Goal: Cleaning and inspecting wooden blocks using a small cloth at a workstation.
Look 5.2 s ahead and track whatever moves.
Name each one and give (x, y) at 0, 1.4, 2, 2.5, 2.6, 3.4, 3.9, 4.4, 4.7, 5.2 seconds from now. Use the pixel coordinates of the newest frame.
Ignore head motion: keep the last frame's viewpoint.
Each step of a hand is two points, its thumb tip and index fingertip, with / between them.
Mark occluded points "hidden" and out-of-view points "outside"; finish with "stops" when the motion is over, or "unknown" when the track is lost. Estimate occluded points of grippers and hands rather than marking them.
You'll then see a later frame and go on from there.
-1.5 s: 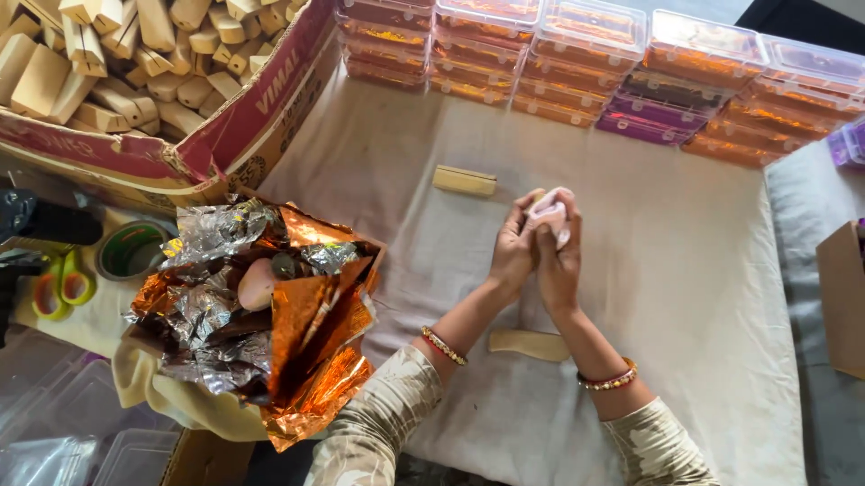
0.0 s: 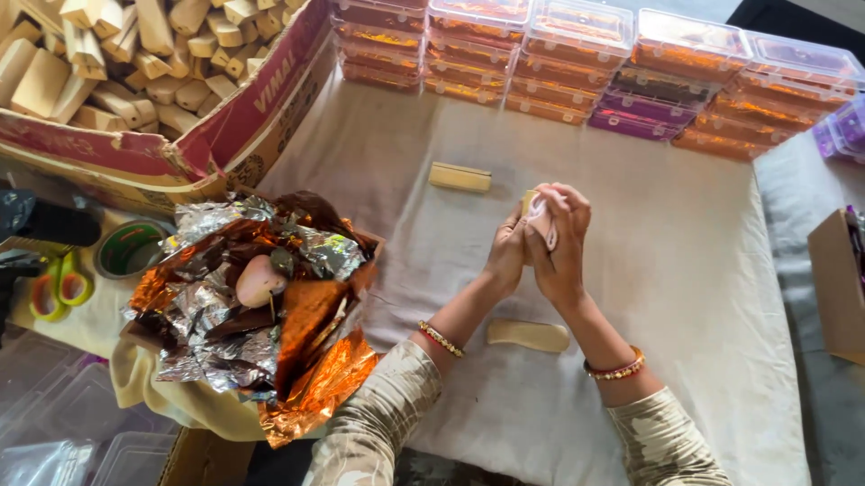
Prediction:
small pink cloth: (542, 220) (530, 223) (530, 223) (564, 209) (594, 207) (576, 209) (555, 209) (558, 209) (523, 210) (558, 201)
grooved wooden block: (527, 204) (517, 200) (510, 196) (539, 239) (559, 247) (519, 210) (514, 198) (541, 247) (517, 197) (537, 236)
left hand: (530, 212)/(543, 195) (513, 196)/(516, 173) (509, 195)/(519, 186) (541, 209)/(550, 184) (568, 224)/(574, 200) (509, 194)/(507, 166) (511, 194)/(494, 181) (544, 221)/(555, 189) (519, 200)/(522, 174) (539, 206)/(540, 184)
right hand: (528, 227)/(538, 193) (526, 231)/(537, 214) (526, 229)/(539, 211) (549, 218)/(568, 206) (581, 209)/(596, 196) (569, 210)/(582, 192) (542, 221)/(551, 198) (550, 220)/(560, 193) (524, 226)/(528, 196) (557, 207)/(565, 181)

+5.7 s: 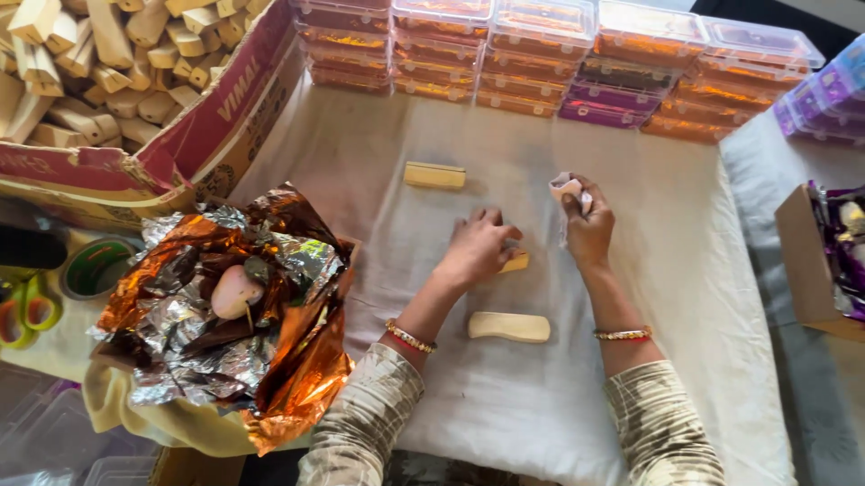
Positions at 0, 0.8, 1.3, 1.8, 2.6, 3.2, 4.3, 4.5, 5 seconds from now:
small pink cloth: (568, 193) (559, 199) (564, 198) (480, 210) (495, 211) (533, 205) (512, 203) (554, 188) (503, 211)
grooved wooden block: (506, 263) (427, 231) stops
curved wooden block: (510, 327) (510, 327) (526, 280) (472, 190) (480, 197) (486, 200) (504, 197) (531, 241) (466, 215)
left hand: (517, 255)/(518, 241) (497, 297)/(504, 266) (517, 293)/(524, 257) (459, 195)/(485, 184) (483, 195)/(488, 173) (491, 201)/(480, 172) (499, 209)/(509, 186) (528, 230)/(533, 202) (471, 195)/(452, 175)
right hand: (567, 193)/(573, 176) (556, 196)/(563, 179) (559, 196)/(565, 179) (480, 219)/(485, 193) (489, 220)/(495, 197) (518, 206)/(527, 192) (503, 209)/(514, 186) (546, 190)/(551, 177) (498, 212)/(502, 202)

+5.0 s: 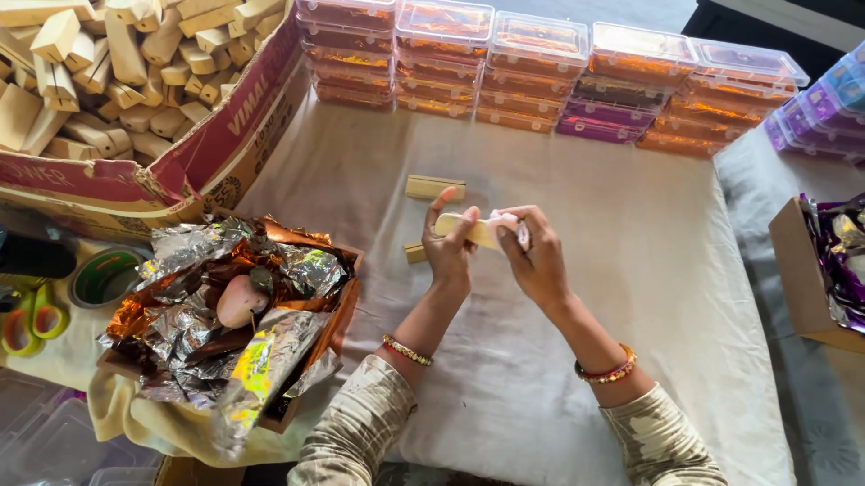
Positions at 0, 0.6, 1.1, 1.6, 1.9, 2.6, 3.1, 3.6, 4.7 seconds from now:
small pink cloth: (507, 225) (502, 226) (555, 214) (490, 239) (544, 210) (550, 213) (492, 246) (469, 256) (516, 218)
curved wooden block: (469, 229) (486, 215) (509, 246) (488, 226) (521, 262) (521, 257) (503, 210) (454, 212) (497, 211)
left hand: (474, 210)/(455, 190) (477, 219)/(504, 205) (508, 223)/(509, 196) (480, 217)/(493, 194) (517, 230)/(532, 213) (523, 234)/(527, 203) (484, 210)/(492, 181) (440, 202)/(449, 189) (510, 217)/(505, 191)
right hand: (501, 227)/(505, 216) (492, 233)/(496, 214) (549, 220)/(585, 189) (483, 246)/(499, 223) (537, 216)/(545, 201) (540, 220)/(554, 204) (490, 247)/(495, 233) (467, 260)/(479, 241) (514, 231)/(520, 211)

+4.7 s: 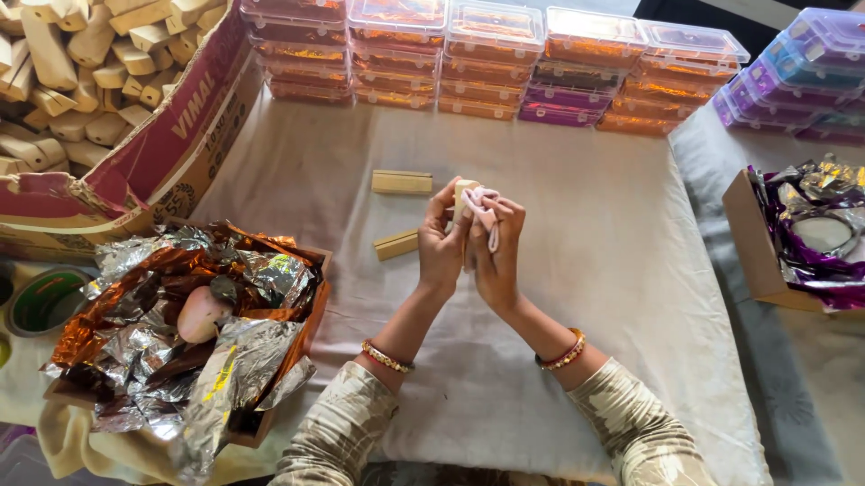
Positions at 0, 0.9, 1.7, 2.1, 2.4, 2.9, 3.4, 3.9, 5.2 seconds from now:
small pink cloth: (481, 211) (464, 225) (449, 230) (529, 189) (481, 209) (517, 196) (522, 188) (449, 226) (504, 200)
curved wooden block: (462, 205) (435, 193) (429, 194) (494, 227) (460, 194) (470, 190) (495, 223) (430, 188) (478, 223)
left hand: (476, 210)/(469, 184) (430, 192)/(421, 178) (424, 198)/(417, 173) (484, 232)/(483, 207) (464, 209)/(448, 176) (451, 201)/(439, 192) (490, 223)/(489, 197) (429, 196)/(420, 172) (488, 221)/(480, 186)
right hand: (481, 223)/(485, 203) (461, 232)/(466, 213) (446, 244)/(454, 208) (516, 196)/(524, 177) (477, 224)/(483, 198) (503, 207)/(515, 176) (515, 199)/(517, 172) (452, 245)/(456, 209) (508, 209)/(502, 181)

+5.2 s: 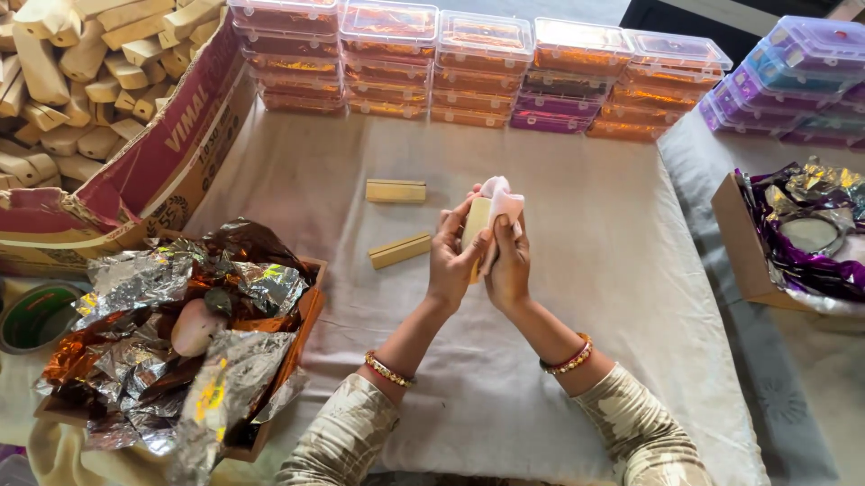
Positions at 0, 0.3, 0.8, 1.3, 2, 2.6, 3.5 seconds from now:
small pink cloth: (501, 207) (460, 239) (448, 238) (502, 204) (453, 233) (528, 193) (520, 201)
curved wooden block: (476, 229) (443, 204) (419, 205) (455, 214) (430, 201) (492, 233) (488, 247)
left hand: (485, 227)/(477, 193) (448, 209)/(435, 182) (425, 209)/(397, 179) (448, 209)/(429, 185) (432, 212)/(422, 195) (495, 244)/(490, 203) (490, 241)/(492, 209)
right hand: (505, 215)/(499, 187) (462, 244)/(450, 223) (446, 250)/(451, 216) (494, 214)/(500, 189) (454, 247)/(457, 216) (524, 197)/(521, 183) (511, 206)/(513, 180)

